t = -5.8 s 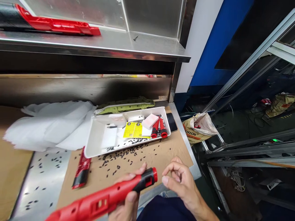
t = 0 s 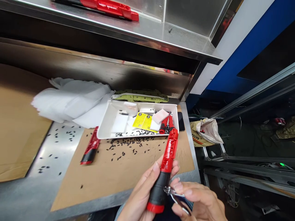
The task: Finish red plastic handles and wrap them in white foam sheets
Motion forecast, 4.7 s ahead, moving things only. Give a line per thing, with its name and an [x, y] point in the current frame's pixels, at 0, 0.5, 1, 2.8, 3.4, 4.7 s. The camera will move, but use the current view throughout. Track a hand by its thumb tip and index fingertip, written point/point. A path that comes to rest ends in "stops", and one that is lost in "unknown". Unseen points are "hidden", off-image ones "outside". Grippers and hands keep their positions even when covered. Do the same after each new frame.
red and black plastic handle: [165, 169] [117, 163] [96, 164] stops
red and black plastic handle: [170, 122] [170, 122] [169, 123] [158, 184] [138, 165] [136, 138]
metal nail clipper: [178, 200] [191, 157] hidden [184, 168] [192, 179] [194, 160]
left hand: [157, 163]/[167, 158] [122, 166]/[119, 157] [134, 153]/[131, 146] unknown
right hand: [178, 208]/[183, 198] [188, 157]/[184, 155] [169, 132]/[174, 132] [167, 171]/[178, 176] [178, 166]/[169, 178] [190, 163]/[190, 145]

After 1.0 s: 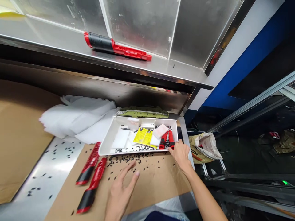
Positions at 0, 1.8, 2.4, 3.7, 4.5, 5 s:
red and black plastic handle: [171, 138] [167, 194] [147, 178] [144, 153] [165, 176] [169, 179]
metal nail clipper: hidden [188, 183] [196, 193] [196, 175] [183, 204] [182, 204]
right hand: [170, 147]/[175, 147] [172, 185]/[182, 192] [183, 180]/[174, 193] [192, 179]/[191, 160] [182, 215]/[188, 200] [180, 214]/[185, 205]

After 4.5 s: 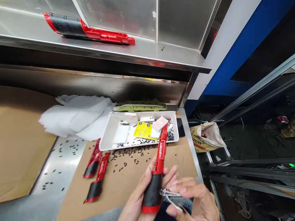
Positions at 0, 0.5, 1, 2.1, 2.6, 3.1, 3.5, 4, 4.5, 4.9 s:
red and black plastic handle: [158, 170] [160, 174] [163, 176] [162, 178] [162, 179] [162, 179] [162, 178] [160, 175] [112, 177] [109, 176]
metal nail clipper: [174, 200] [172, 200] [175, 201] [184, 207] [173, 211] [182, 207] [175, 208] [183, 200] [185, 187] [187, 180]
left hand: [154, 171]/[157, 158] [154, 174]/[159, 158] [158, 172]/[162, 158] [159, 172]/[160, 160] [159, 174]/[160, 159] [154, 172]/[162, 160] [153, 173]/[161, 162] [157, 172]/[161, 157] [117, 177]/[107, 170] [135, 162]/[134, 155]
right hand: [172, 211]/[180, 195] [169, 212]/[175, 201] [179, 210]/[184, 205] [181, 218]/[189, 209] [170, 215]/[177, 213] [181, 215]/[188, 205] [171, 212]/[178, 206] [188, 208]/[191, 196] [165, 141]/[168, 142] [163, 135]/[169, 135]

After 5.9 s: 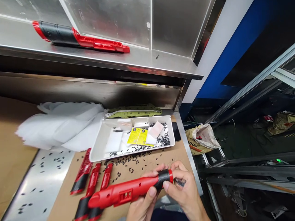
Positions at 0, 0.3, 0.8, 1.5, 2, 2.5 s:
red and black plastic handle: [131, 190] [133, 191] [133, 189] [143, 177] [121, 167] [134, 173]
metal nail clipper: [180, 182] [180, 181] [182, 179] [174, 202] [191, 171] hidden
left hand: [153, 185]/[153, 175] [159, 185]/[156, 175] [154, 183]/[153, 174] [149, 177]/[155, 170] [139, 165]/[140, 157] [142, 180]/[143, 160]
right hand: [162, 184]/[163, 188] [165, 184]/[170, 188] [168, 182]/[169, 181] [163, 210]/[160, 204] [187, 177]/[181, 165] [160, 216]/[142, 189]

